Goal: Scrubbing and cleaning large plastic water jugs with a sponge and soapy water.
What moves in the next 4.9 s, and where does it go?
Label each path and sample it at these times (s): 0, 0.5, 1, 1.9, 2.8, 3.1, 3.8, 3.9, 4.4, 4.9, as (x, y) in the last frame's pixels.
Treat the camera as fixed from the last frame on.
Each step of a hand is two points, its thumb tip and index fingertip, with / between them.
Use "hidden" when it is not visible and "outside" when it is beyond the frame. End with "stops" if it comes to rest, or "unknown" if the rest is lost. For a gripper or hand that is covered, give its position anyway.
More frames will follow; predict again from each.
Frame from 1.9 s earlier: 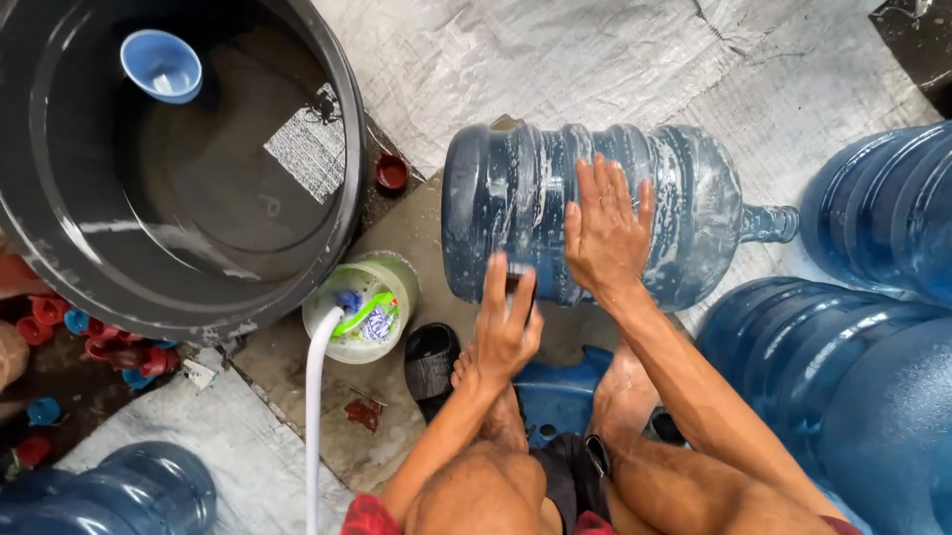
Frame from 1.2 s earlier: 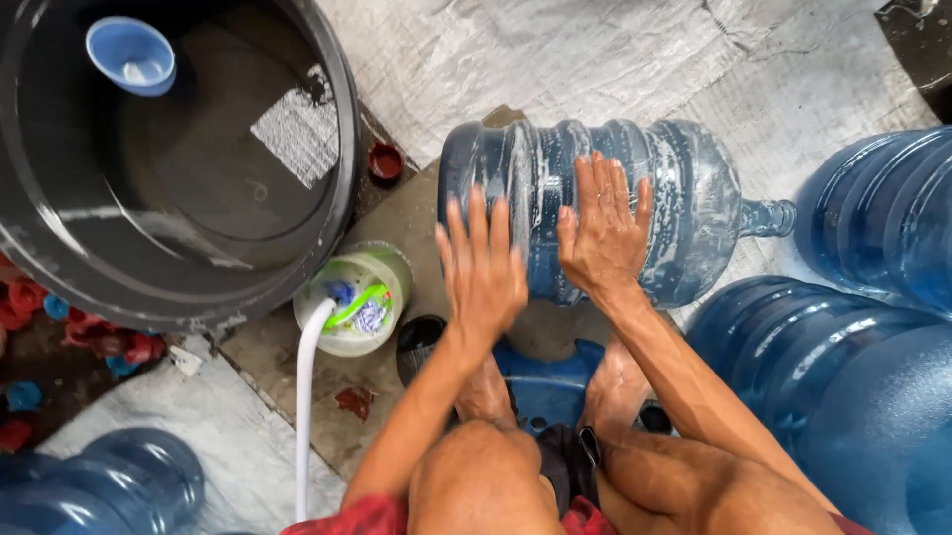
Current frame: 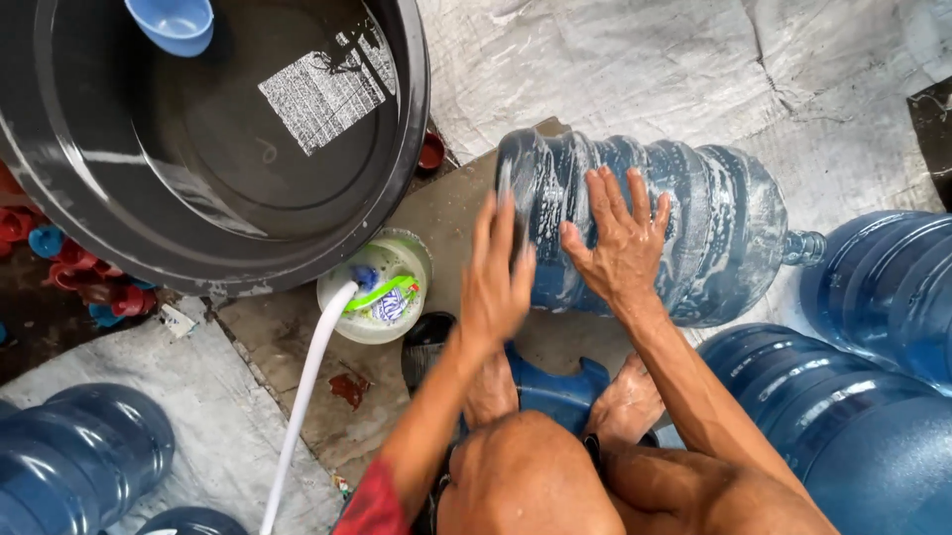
small dark scrub brush with white bristles: (515, 238) (503, 284) (498, 273) (498, 313) (490, 211) (512, 197) (509, 132) (515, 167) (495, 219) (465, 246)
left hand: (531, 249)/(513, 195) (528, 297)/(510, 260) (529, 275)/(498, 234) (524, 317)/(495, 291) (507, 221)/(473, 175) (527, 224)/(509, 172) (513, 145)/(510, 113) (527, 197)/(517, 136) (519, 229)/(480, 176) (487, 257)/(451, 231)
right hand: (565, 223)/(591, 172) (567, 212)/(591, 164) (562, 194)/(587, 146) (557, 190)/(584, 140) (554, 253)/(592, 198) (555, 256)/(592, 207) (554, 248)/(586, 204) (556, 243)/(590, 201) (559, 238)/(593, 193) (565, 236)/(599, 189)

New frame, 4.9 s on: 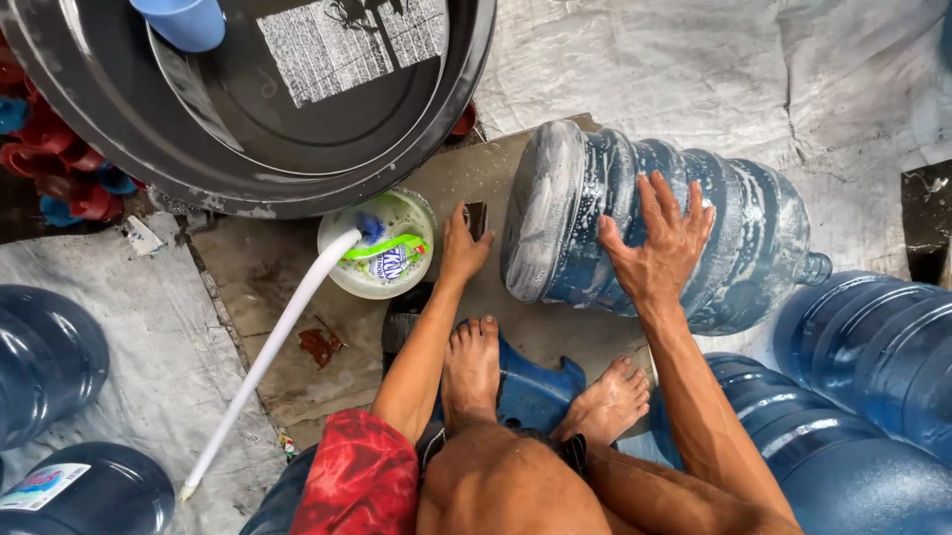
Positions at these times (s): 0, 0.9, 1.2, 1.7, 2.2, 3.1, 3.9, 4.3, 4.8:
soapy blue plastic water jug: (657, 230) (657, 229) (661, 230) (666, 246) (659, 255) (669, 260) (686, 262) (690, 260) (692, 269)
small dark scrub brush with white bristles: (474, 221) (494, 252) (494, 252) (494, 252) (494, 252) (494, 252) (494, 252) (494, 252) (492, 237)
left hand: (493, 236)/(462, 203) (485, 212)/(454, 149) (514, 221)/(510, 205) (539, 229)/(520, 199) (584, 268)/(539, 197) (584, 259)/(549, 186) (587, 306)/(546, 239) (575, 299)/(537, 241) (499, 251)/(489, 206)
right hand: (596, 217)/(637, 178) (602, 211)/(643, 175) (599, 210)/(640, 175) (616, 219)/(644, 187) (793, 268)/(840, 285) (814, 337)/(815, 319) (735, 259)/(769, 235) (657, 241)/(667, 206) (610, 276)/(662, 233)

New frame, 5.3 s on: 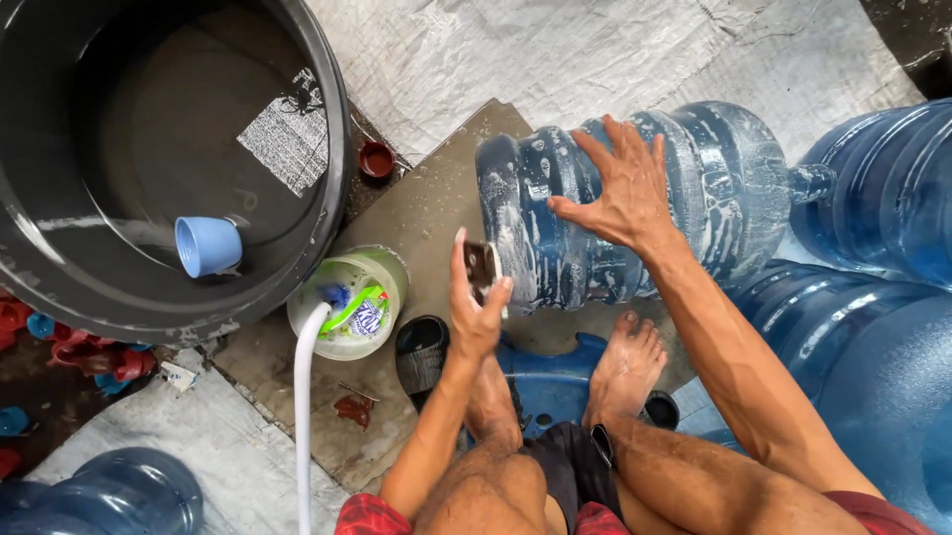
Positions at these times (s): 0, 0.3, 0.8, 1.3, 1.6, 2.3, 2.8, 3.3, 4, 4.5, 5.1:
soapy blue plastic water jug: (632, 208) (635, 205) (633, 232) (631, 230) (629, 237) (632, 233) (629, 240) (630, 232) (635, 235) (620, 239) (616, 194)
small dark scrub brush with white bristles: (482, 270) (506, 285) (498, 300) (492, 142) (502, 208) (517, 125) (526, 141) (525, 130) (489, 260) (490, 255) (439, 242)
left hand: (506, 282)/(462, 234) (540, 289)/(488, 256) (526, 307)/(484, 266) (509, 148)/(474, 108) (520, 215)/(497, 168) (536, 142)/(521, 107) (530, 159)/(539, 119) (531, 152)/(530, 112) (529, 274)/(466, 216) (539, 274)/(472, 210) (454, 249)/(421, 205)
right hand: (547, 204)/(575, 140) (556, 169)/(588, 127) (580, 146)/(593, 140) (568, 159)/(589, 149) (576, 153)/(581, 165) (587, 153)/(584, 153) (582, 156)/(584, 157) (583, 151)/(583, 145) (593, 159)/(583, 154) (784, 192)/(839, 202) (818, 190)/(819, 174)

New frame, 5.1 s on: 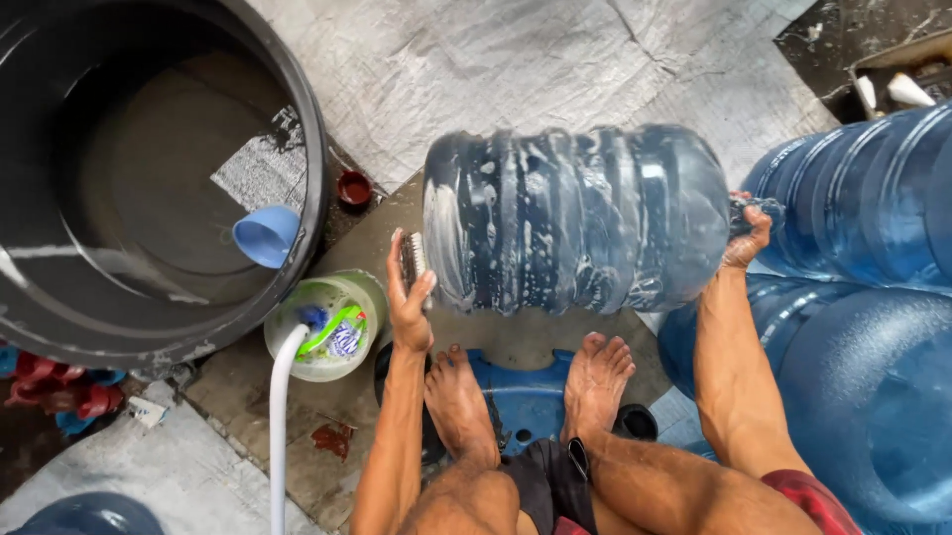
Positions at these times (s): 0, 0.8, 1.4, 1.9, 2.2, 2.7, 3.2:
soapy blue plastic water jug: (576, 220) (586, 238) (593, 251) (595, 241) (590, 241) stops
small dark scrub brush with white bristles: (415, 266) (465, 307) (470, 271) (471, 274) (471, 276) (471, 279) (465, 292)
left hand: (430, 271)/(397, 232) (489, 320)/(459, 276) (490, 285)/(474, 235) (500, 227)/(506, 180) (497, 227)/(499, 177) (488, 287)/(459, 236) (487, 302)/(459, 256)
right hand: (746, 208)/(745, 196) (545, 166)/(568, 164) (537, 178)/(546, 183) (546, 173)/(539, 177) (539, 180)/(530, 180) (535, 177)/(527, 176) (531, 169)/(531, 170)

